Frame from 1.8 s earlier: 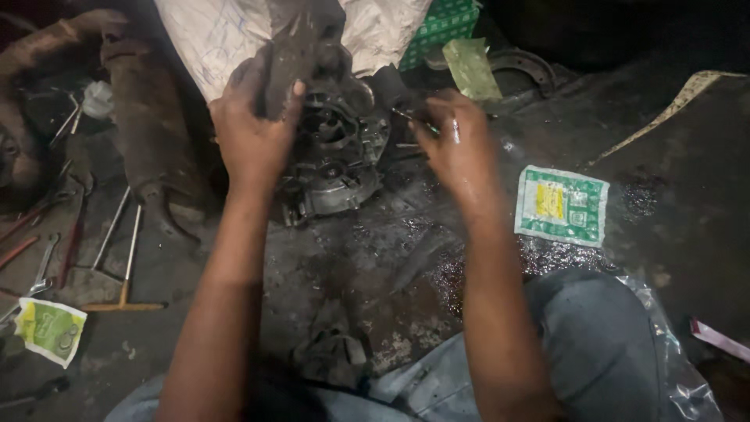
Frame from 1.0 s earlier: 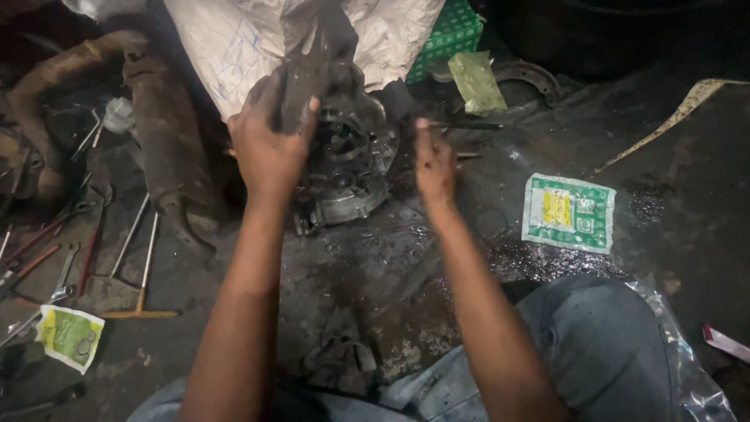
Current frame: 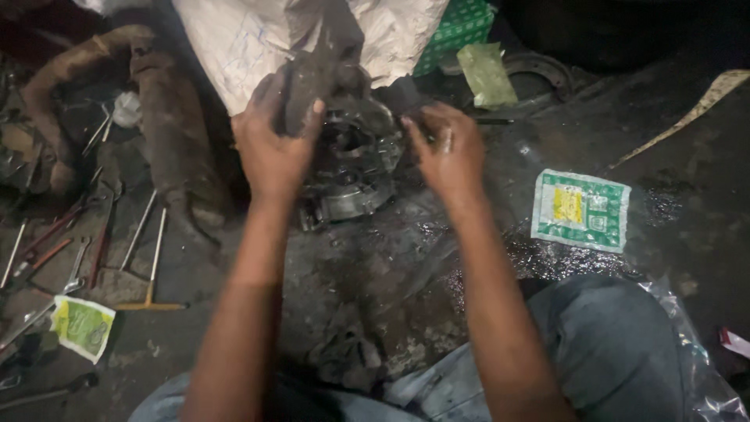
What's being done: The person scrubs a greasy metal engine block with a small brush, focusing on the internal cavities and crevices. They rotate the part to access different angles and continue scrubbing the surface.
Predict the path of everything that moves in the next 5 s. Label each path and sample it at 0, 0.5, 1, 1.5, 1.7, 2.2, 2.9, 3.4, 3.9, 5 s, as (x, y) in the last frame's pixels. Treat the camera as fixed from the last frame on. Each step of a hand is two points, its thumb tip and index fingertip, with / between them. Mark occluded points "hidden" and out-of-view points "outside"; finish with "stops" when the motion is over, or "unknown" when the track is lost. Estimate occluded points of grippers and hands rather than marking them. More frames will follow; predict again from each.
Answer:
greasy metal engine block: (340, 123) (336, 126) (335, 131) (336, 127) (338, 130) (337, 136) (331, 130) (335, 125) (332, 126) (329, 135)
small green-handled scrubbing tool with metal shaft: (427, 131) (437, 129) (432, 131) (432, 130) (440, 143) (482, 110) (437, 128) (455, 115) (451, 119) (449, 101)
left hand: (320, 104)/(281, 70) (315, 103)/(279, 72) (314, 102)/(280, 70) (314, 104)/(280, 72) (320, 110)/(284, 76) (328, 116)/(283, 72) (318, 99)/(277, 67) (319, 97)/(279, 65) (321, 105)/(280, 67) (317, 92)/(285, 93)
right hand: (406, 123)/(424, 116) (419, 126)/(434, 127) (422, 131)/(439, 120) (423, 127)/(439, 120) (442, 136)/(457, 131) (472, 103)/(479, 94) (428, 131)/(437, 117) (443, 113)/(450, 107) (441, 118)/(450, 110) (448, 107)/(458, 92)

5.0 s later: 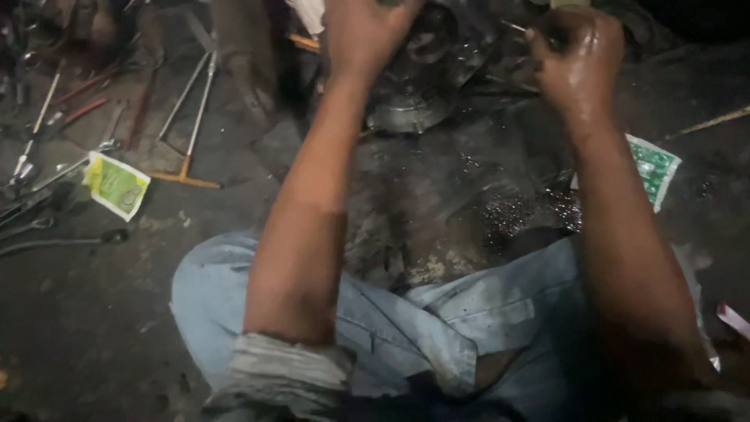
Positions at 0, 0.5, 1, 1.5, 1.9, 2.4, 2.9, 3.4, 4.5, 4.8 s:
greasy metal engine block: (416, 47) (416, 52) (428, 41) (431, 28) (433, 29) (432, 30) (430, 34) (437, 27) stops
small green-handled scrubbing tool with metal shaft: (541, 38) (546, 67) (560, 48) (544, 62) (542, 60) (536, 61) (535, 65) (523, 67) stops
left hand: outside (416, 2)/outside (425, 52)/outside (428, 20)/outside (427, 20)/outside (426, 23)/outside (424, 28)/outside (434, 14)/outside (426, 4)/outside (422, 3)/outside
right hand: (538, 43)/(553, 28) (535, 57)/(556, 54) (546, 44)/(557, 39) (537, 60)/(549, 55) (531, 59)/(537, 59) (528, 60)/(532, 60) (525, 63)/(531, 64) (514, 71)/(524, 69) (522, 62)/(535, 60) (518, 66)/(541, 46)

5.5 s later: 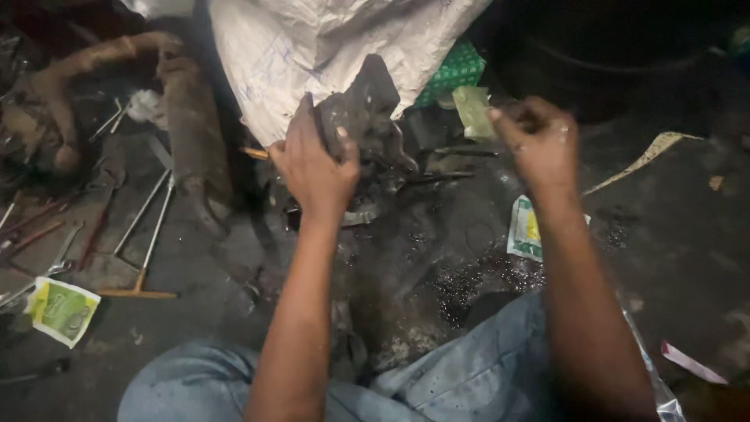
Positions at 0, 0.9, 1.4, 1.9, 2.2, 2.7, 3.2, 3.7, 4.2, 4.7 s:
greasy metal engine block: (361, 143) (372, 141) (369, 158) stops
small green-handled scrubbing tool with metal shaft: (516, 120) (484, 144) (447, 172) hidden hidden hidden hidden hidden (423, 161) (440, 167)
left hand: (341, 132)/(301, 95) (357, 115)/(312, 78) (358, 171)/(313, 137) (358, 170)/(312, 136) stops
right hand: (494, 118)/(504, 127) (480, 142)/(481, 132) (436, 170)/(446, 148) (422, 183)/(424, 170) (418, 155)/(413, 148) (428, 176)/(426, 162) (426, 166)/(426, 156) (426, 173)/(429, 168) (433, 172)/(426, 147) (434, 172)/(447, 146)

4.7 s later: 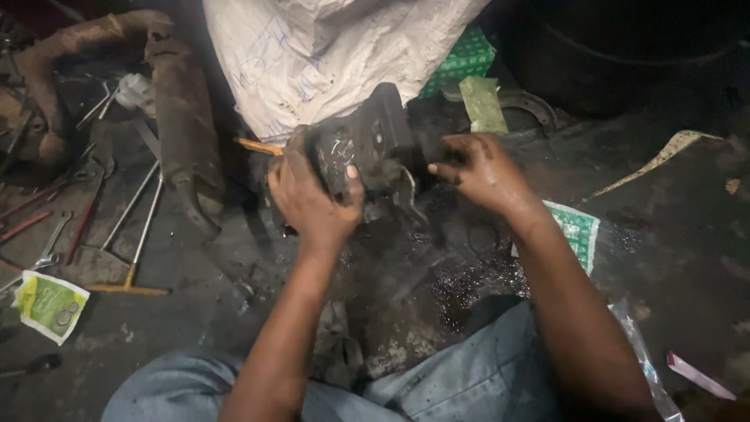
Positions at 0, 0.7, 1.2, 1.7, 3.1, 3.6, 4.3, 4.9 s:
greasy metal engine block: (361, 155) (360, 154) (359, 156) (358, 152) (356, 158) (359, 158) (348, 163) (344, 160)
small green-handled scrubbing tool with metal shaft: (441, 164) (440, 158) (440, 165) (437, 162) (419, 172) (426, 181) (457, 168) (463, 159)
left hand: (352, 167)/(299, 129) (351, 167)/(299, 129) (351, 167)/(298, 128) (349, 168)/(300, 130) (351, 172)/(305, 134) (352, 170)/(302, 132) (339, 177)/(289, 143) (338, 180)/(294, 143)
right hand: (434, 170)/(448, 143) (427, 160)/(442, 134) (433, 173)/(437, 152) (427, 170)/(437, 144) (422, 178)/(419, 156) (427, 186)/(423, 169) (441, 184)/(438, 157) (391, 186)/(396, 155)

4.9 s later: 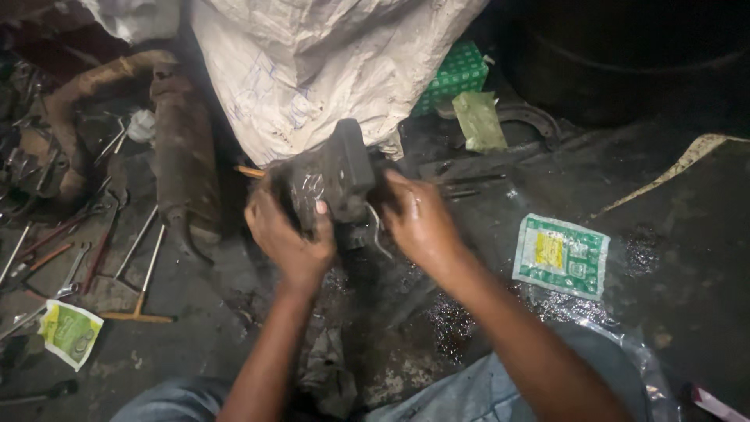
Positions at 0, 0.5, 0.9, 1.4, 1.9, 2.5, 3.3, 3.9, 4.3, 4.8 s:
small green-handled scrubbing tool with metal shaft: (452, 174) (456, 167) (460, 160) (465, 143) (404, 126) (411, 142) (452, 106) (451, 153) (423, 185) (418, 192)
right hand: (383, 205)/(387, 173) (389, 204)/(385, 173) (460, 174)/(450, 141) (443, 152)/(450, 141) (402, 130)/(404, 98) (404, 150)/(421, 105) (447, 115)/(451, 103) (442, 163)/(452, 145) (410, 193)/(409, 171) (406, 199)/(405, 179)

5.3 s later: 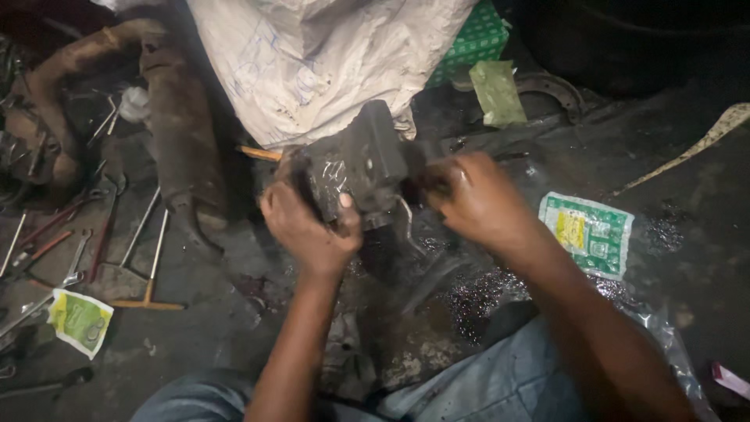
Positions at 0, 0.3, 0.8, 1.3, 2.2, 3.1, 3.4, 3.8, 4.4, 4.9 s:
small green-handled scrubbing tool with metal shaft: (434, 185) (426, 178) (421, 175) (428, 184) (424, 177) (427, 181) (423, 183) (421, 175) (423, 186) (432, 182)
right hand: (429, 194)/(421, 170) (427, 193)/(422, 167) (422, 186)/(416, 160) (433, 191)/(427, 164) (423, 182)/(422, 158) (423, 189)/(423, 158) (418, 186)/(411, 168) (421, 178)/(417, 164) (418, 188)/(422, 163) (422, 187)/(425, 160)

